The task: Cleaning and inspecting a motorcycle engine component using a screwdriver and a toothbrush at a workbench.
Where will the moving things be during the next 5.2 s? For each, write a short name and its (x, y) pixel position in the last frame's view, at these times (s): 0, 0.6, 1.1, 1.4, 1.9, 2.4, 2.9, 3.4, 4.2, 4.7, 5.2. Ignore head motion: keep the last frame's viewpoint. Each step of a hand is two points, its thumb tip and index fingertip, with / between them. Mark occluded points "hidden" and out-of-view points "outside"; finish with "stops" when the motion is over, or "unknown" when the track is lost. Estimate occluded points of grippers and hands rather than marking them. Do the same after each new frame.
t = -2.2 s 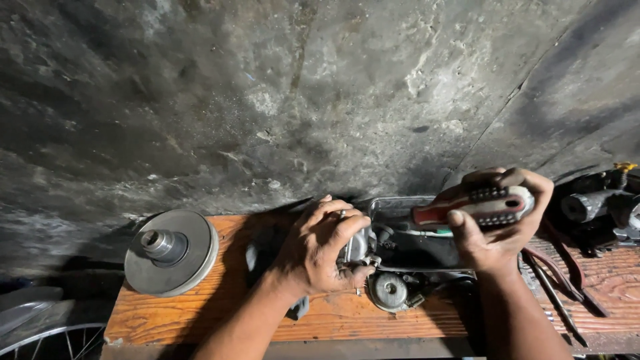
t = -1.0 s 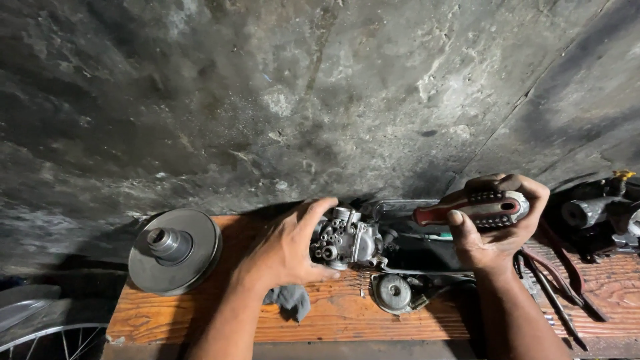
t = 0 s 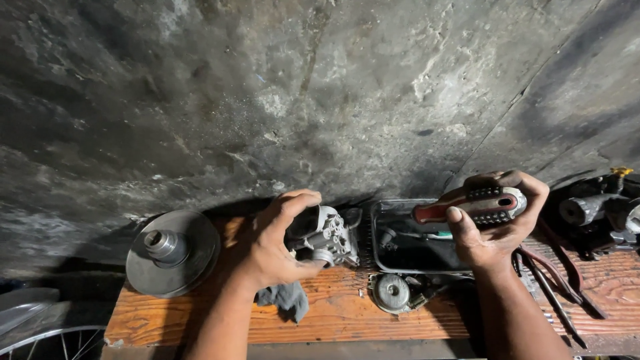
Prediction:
flag-pattern screwdriver: (459, 210) (456, 212) (453, 213) (453, 213) (453, 214) (461, 215) (464, 213) (439, 193) (497, 205) (512, 268) (425, 331)
silver carburetor body: (326, 238) (332, 244) (324, 243) (329, 250) (331, 253) (330, 253) (330, 252) (330, 251) (329, 249) (330, 245) (329, 242)
left hand: (322, 254)/(317, 200) (330, 258)/(333, 208) (298, 257)/(329, 213) (300, 264)/(334, 226) (295, 259)/(330, 236) (306, 269)/(337, 215) (321, 261)/(334, 221) (322, 260)/(335, 223) (321, 258)/(333, 227) (320, 251)/(334, 219) (324, 253)/(334, 214)
right hand: (455, 212)/(508, 184) (451, 212)/(503, 185) (448, 213)/(500, 188) (446, 213)/(498, 188) (444, 213)/(498, 186) (452, 218)/(513, 193) (460, 215)/(522, 195) (434, 201)/(485, 175) (496, 214)/(551, 188) (526, 279)/(575, 257) (422, 351)/(461, 317)

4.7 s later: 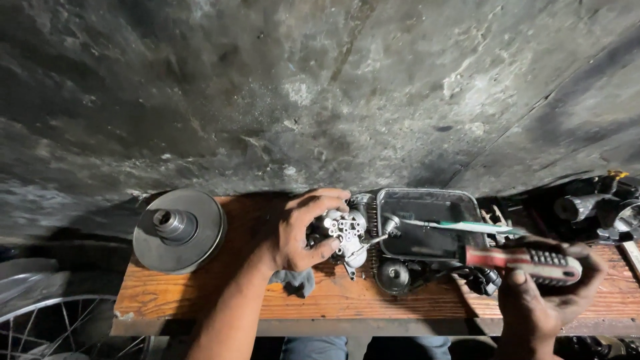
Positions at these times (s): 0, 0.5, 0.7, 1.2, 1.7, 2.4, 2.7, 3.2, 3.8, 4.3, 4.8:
flag-pattern screwdriver: (508, 261) (421, 312) (404, 310) (377, 299) (378, 300) (378, 299) (377, 298) (376, 297) (380, 301) stops
silver carburetor body: (343, 235) (342, 232) (342, 231) (342, 231) (343, 232) (343, 232) (343, 230) (337, 222) (330, 214) stops
green and white toothbrush: (466, 227) (466, 227) (466, 227) (466, 227) (466, 227) (466, 227) (466, 227) (466, 227) (466, 227) (479, 217) (490, 208)
small metal carburetor cap: (390, 225) (390, 225) (390, 225) (390, 225) (390, 225) (390, 225) (390, 225) hidden hidden hidden (423, 213)
left hand: (336, 242)/(348, 210) (339, 243)/(347, 204) (339, 243)/(346, 204) (346, 242)/(350, 207) (338, 240)/(345, 202) (342, 241)/(347, 201) (343, 240)/(346, 201) (395, 244)/(403, 221) (395, 225)/(400, 224) (387, 217)/(405, 217) (416, 226)/(426, 201)
right hand: (524, 274)/(570, 255) (421, 332)/(458, 303) (413, 334)/(442, 309) (379, 316)/(391, 296) (383, 314)/(400, 300) (379, 316)/(403, 301) (391, 319)/(405, 301) (403, 319)/(414, 302) (467, 236)/(476, 222) (448, 235)/(452, 223) (505, 239)/(490, 212)

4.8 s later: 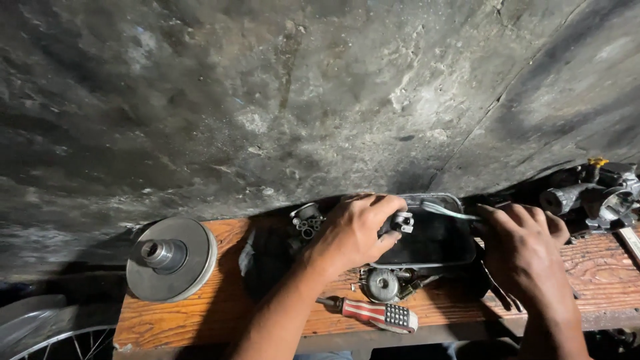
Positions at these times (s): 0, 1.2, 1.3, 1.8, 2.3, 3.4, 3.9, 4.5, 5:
green and white toothbrush: (460, 214) (446, 234) (437, 239) (442, 236) (445, 238) (440, 241) (431, 243) (439, 232) (435, 233)
small metal carburetor cap: (402, 222) (398, 231) (399, 230) (398, 235) stops
left hand: (397, 235)/(403, 209) (386, 237)/(394, 225) (390, 240)/(399, 222) (388, 240)/(393, 226) (395, 238)/(392, 226) (396, 236)/(398, 226) (391, 240)/(409, 212) stops
right hand: (492, 238)/(475, 212) (464, 240)/(470, 244) (453, 245)/(455, 238) (460, 239)/(468, 245) (461, 241)/(471, 249) (455, 246)/(458, 245) (445, 246)/(451, 241) (460, 244)/(462, 233) (448, 238)/(451, 227)

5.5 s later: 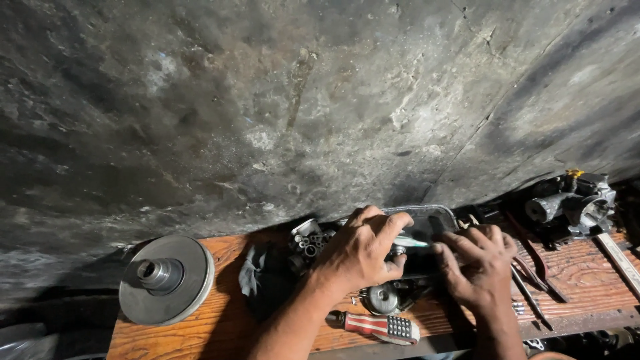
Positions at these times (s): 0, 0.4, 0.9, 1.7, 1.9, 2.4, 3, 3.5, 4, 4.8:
green and white toothbrush: (423, 245) (435, 247) (442, 245) (435, 249) (439, 248) (441, 247) (437, 247) (446, 243) (432, 249) (444, 249)
right hand: (435, 250)/(441, 234) (446, 252)/(451, 238) (454, 245)/(456, 243) (446, 251)/(448, 245) (450, 248)/(451, 245) (453, 244)/(452, 243) (447, 248)/(450, 243) (459, 246)/(463, 241) (443, 250)/(443, 247) (456, 250)/(454, 250)

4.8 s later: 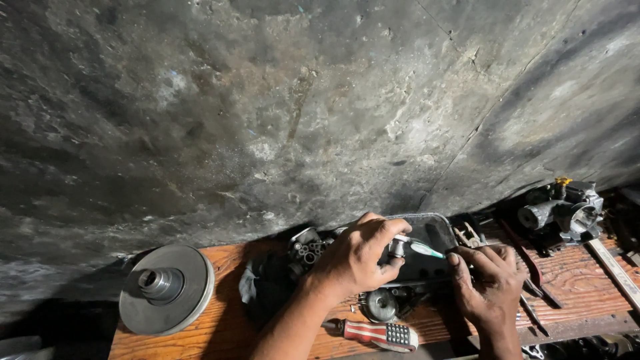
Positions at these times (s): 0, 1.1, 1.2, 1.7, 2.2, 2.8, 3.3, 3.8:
green and white toothbrush: (440, 256) (433, 257) (434, 258) (428, 261) (421, 254) (426, 257) stops
left hand: (398, 257)/(407, 229) (393, 252)/(408, 218) (394, 253)/(404, 211) (388, 249)/(400, 224) (393, 255)/(407, 224) (388, 251)/(407, 224) stops
right hand: (452, 257)/(450, 257) (443, 258)/(445, 255) (443, 259)/(446, 254) (438, 261)/(441, 256) (431, 260)/(437, 250) (441, 260)/(444, 254) (443, 257)/(447, 256) (445, 264)/(460, 291)

